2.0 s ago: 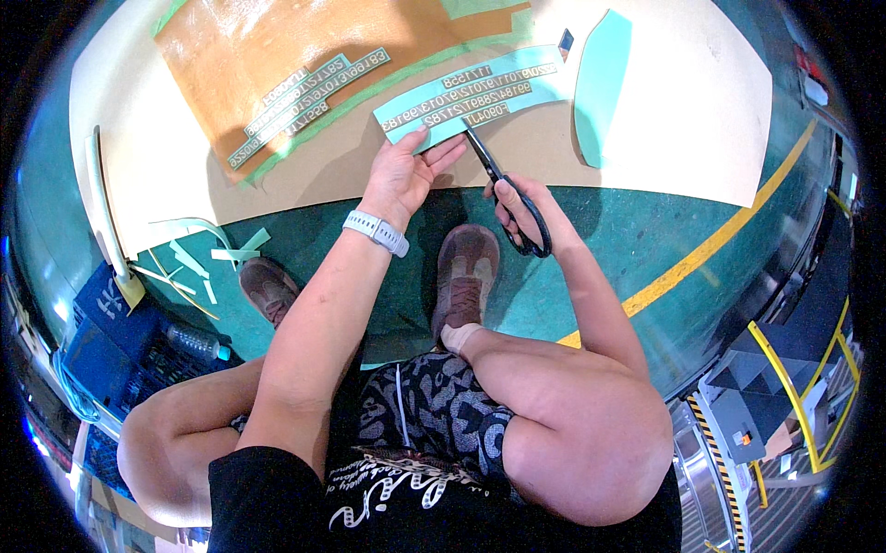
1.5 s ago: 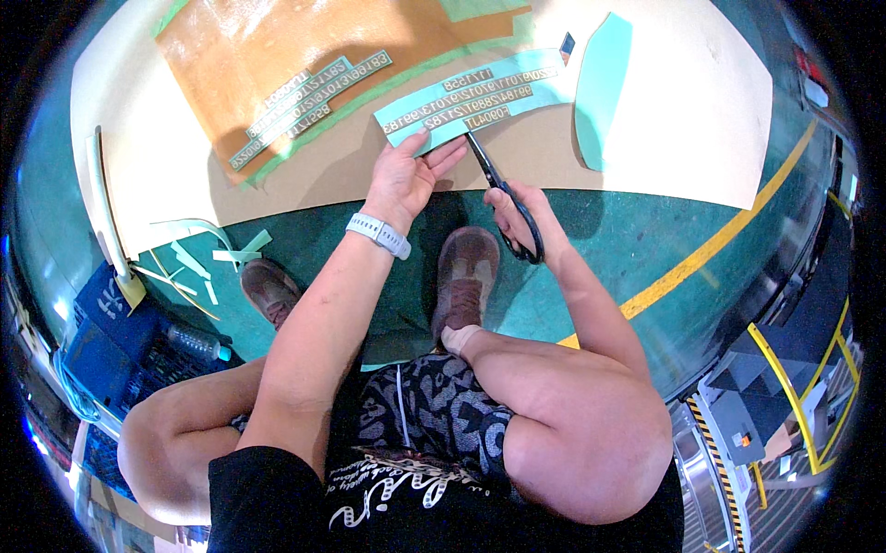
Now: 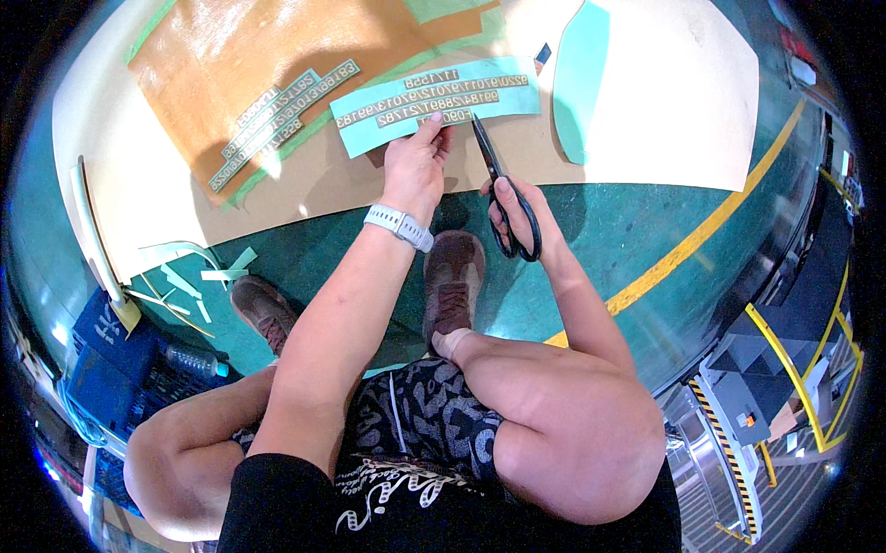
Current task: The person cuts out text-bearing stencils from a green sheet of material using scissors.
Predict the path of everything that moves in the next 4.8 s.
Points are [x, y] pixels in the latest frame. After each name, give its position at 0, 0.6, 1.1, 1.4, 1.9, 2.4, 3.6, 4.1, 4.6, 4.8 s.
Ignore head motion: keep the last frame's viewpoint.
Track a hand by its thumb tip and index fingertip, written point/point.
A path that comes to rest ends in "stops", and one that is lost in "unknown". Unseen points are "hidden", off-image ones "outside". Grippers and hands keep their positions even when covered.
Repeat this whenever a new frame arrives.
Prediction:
black scissors: [500, 187] [499, 186] [499, 185] [497, 187] [497, 186] [494, 185] [498, 211] [475, 143] [217, 232] [159, 328]
green stencil sheet with text: [435, 98] [438, 100] [436, 101] [435, 102] [434, 101] [432, 99] [416, 106] [363, 110] [273, 352] [273, 352]
right hand: [495, 181]/[487, 200] [498, 176]/[483, 194] [494, 178]/[484, 195] [492, 178]/[483, 194] [492, 175]/[484, 196] [490, 175]/[482, 196] [498, 207]/[482, 208] [471, 171]/[472, 136] [230, 260]/[226, 237] [156, 341]/[169, 325]

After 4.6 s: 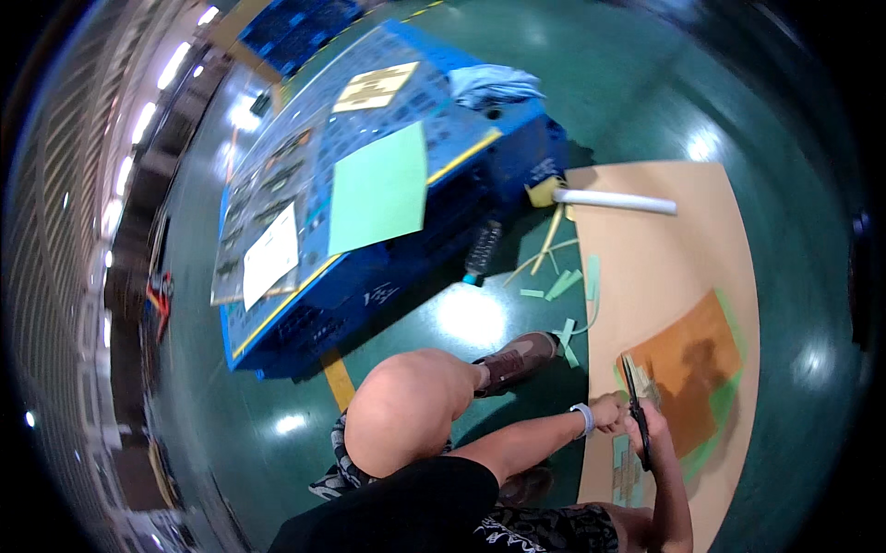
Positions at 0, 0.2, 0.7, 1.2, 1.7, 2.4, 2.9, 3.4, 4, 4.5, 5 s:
black scissors: [637, 412] [620, 371] [606, 327] [440, 176] [403, 176] [394, 203] [370, 219] [375, 226] [646, 399] [620, 508] [606, 516]
clear plastic sheet with printing plates and paper form: [270, 207] [270, 207] [270, 207] [253, 215] [253, 215] [245, 217] [243, 221] [246, 228] [246, 228] hidden hidden
left hand: [624, 410]/[619, 416] [601, 342]/[597, 340] [392, 250]/[389, 240] [292, 301]/[286, 283] [290, 298]/[287, 288] [288, 264]/[285, 251] [313, 268]/[310, 256] [331, 259]/[326, 247] [469, 333]/[488, 314] [570, 450]/[567, 441] [591, 461]/[588, 463]
right hand: [625, 418]/[629, 408] [616, 369]/[610, 366] [597, 318]/[593, 321] [429, 176]/[444, 180] [386, 177]/[414, 180] [374, 207]/[407, 205] [350, 223]/[386, 219] [353, 227]/[392, 227] [634, 386]/[631, 392] [628, 503]/[617, 497] [614, 517]/[605, 506]

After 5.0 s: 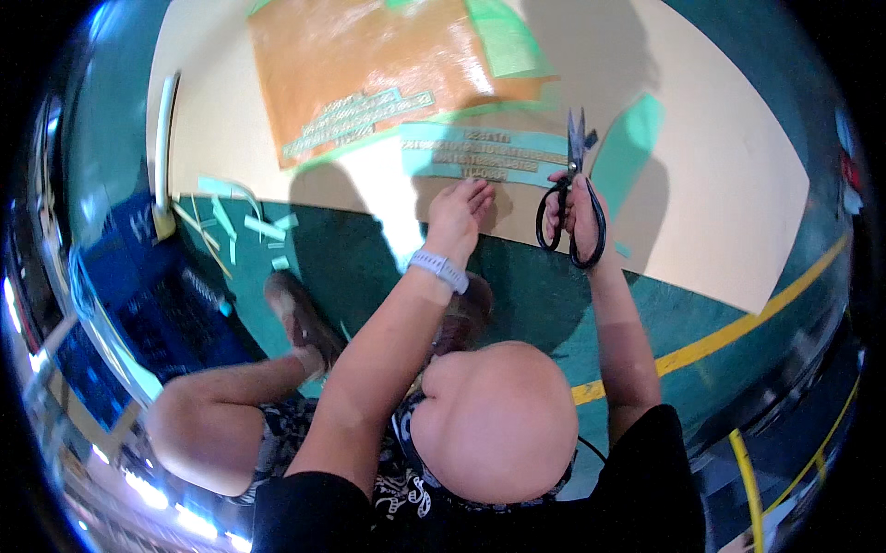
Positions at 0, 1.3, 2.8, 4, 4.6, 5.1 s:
black scissors: [572, 188] [587, 266] [557, 270] [551, 264] stops
green stencil sheet with text: [485, 153] [485, 153] [566, 148] stops
left hand: [468, 179]/[474, 182] [533, 163]/[521, 150] [542, 204]/[538, 208] [547, 199]/[543, 212] stops
right hand: [578, 175]/[552, 181] [580, 261]/[572, 257] [549, 269]/[541, 268] [548, 256]/[535, 269] stops

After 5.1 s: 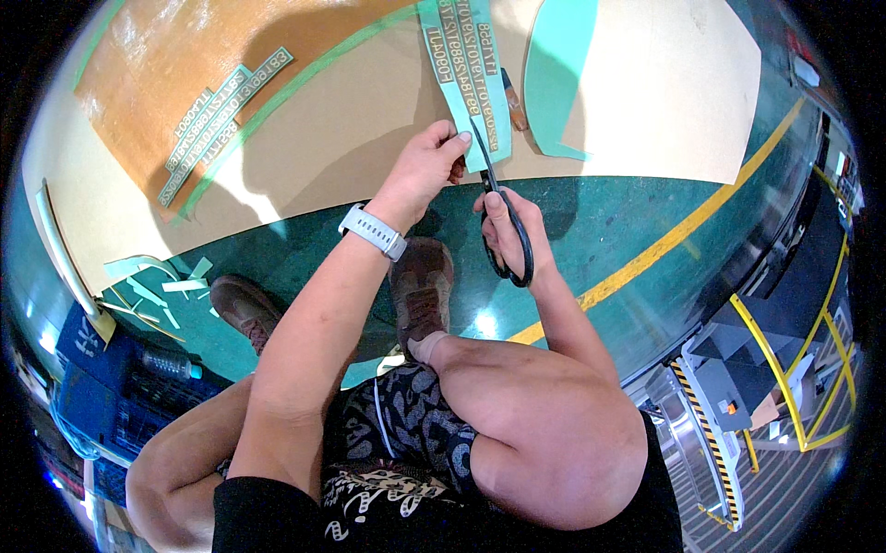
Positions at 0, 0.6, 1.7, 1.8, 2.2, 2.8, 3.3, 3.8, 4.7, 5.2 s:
black scissors: [497, 199] [491, 203] [496, 205] [496, 204] [494, 204] [493, 206] [496, 217] [495, 208] stops
left hand: [467, 132]/[469, 145] [453, 101]/[459, 108] [457, 100]/[462, 107] [457, 101]/[462, 108] [457, 101]/[462, 108] [453, 103]/[459, 110] [453, 104]/[458, 111] [454, 105]/[461, 111] [452, 105]/[460, 109] [447, 107]/[458, 109]
right hand: [486, 193]/[478, 211] [484, 202]/[476, 214] [493, 202]/[477, 211] [492, 199]/[477, 210] [491, 198]/[481, 219] [488, 203]/[474, 218] [489, 216]/[476, 226] [486, 204]/[478, 218] stops

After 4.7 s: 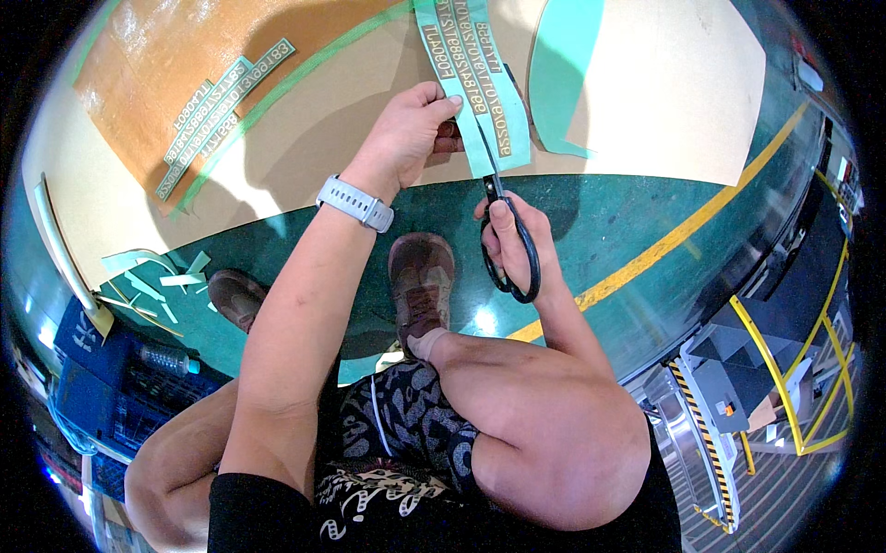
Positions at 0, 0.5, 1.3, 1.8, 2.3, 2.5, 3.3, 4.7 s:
black scissors: [498, 206] [495, 202] [489, 204] [492, 198] [491, 190] [487, 186] stops
green stencil sheet with text: [467, 66] [464, 66] [460, 67] [459, 68] [456, 68] [454, 70] [450, 72] [440, 71]
left hand: [458, 99]/[466, 103] [453, 100]/[463, 103] [449, 101]/[460, 102] [452, 104]/[461, 107] [447, 103]/[458, 106] [447, 105]/[458, 108] [447, 109]/[457, 110] [425, 72]/[434, 78]
right hand: [491, 201]/[479, 216] [496, 197]/[474, 218] [483, 202]/[473, 217] [486, 190]/[472, 212] [479, 183]/[473, 208] [476, 181]/[469, 204] [471, 174]/[465, 200] [473, 183]/[475, 201]

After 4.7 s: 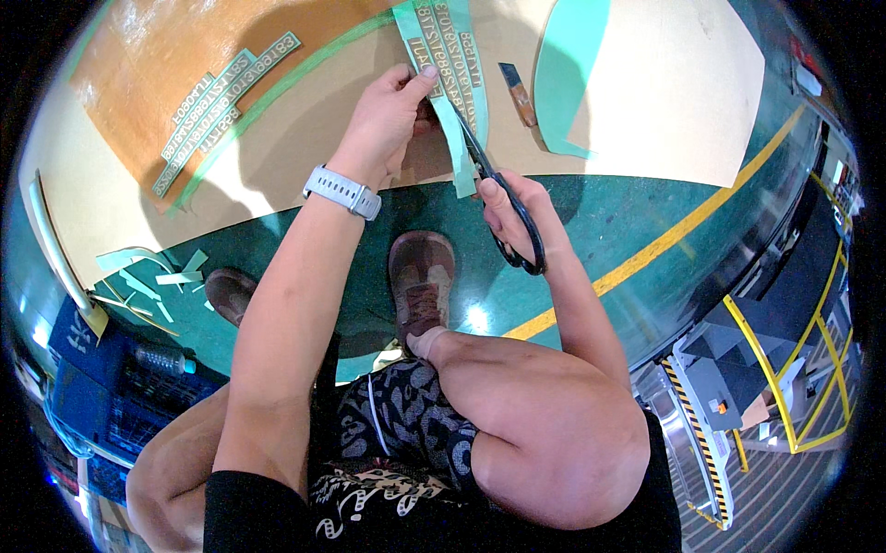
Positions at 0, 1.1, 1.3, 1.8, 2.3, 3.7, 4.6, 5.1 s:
black scissors: [490, 180] [479, 180] [479, 188] [524, 244] [499, 220] [503, 209] [497, 224] [498, 219]
green stencil sheet with text: [447, 69] [442, 75] [443, 73] [449, 80] [470, 82] [474, 95] [462, 103] [462, 102]
left hand: [431, 69]/[440, 76] [426, 73]/[436, 80] [428, 80]/[439, 85] [446, 106]/[451, 106] [472, 109]/[473, 97] [477, 117]/[479, 110] [461, 121]/[466, 116] [461, 122]/[463, 120]
right hand: [478, 183]/[479, 200] [461, 187]/[477, 203] [463, 207]/[469, 206] [510, 253]/[502, 244] [496, 223]/[479, 224] [484, 213]/[492, 214] [498, 227]/[476, 232] [499, 216]/[476, 224]

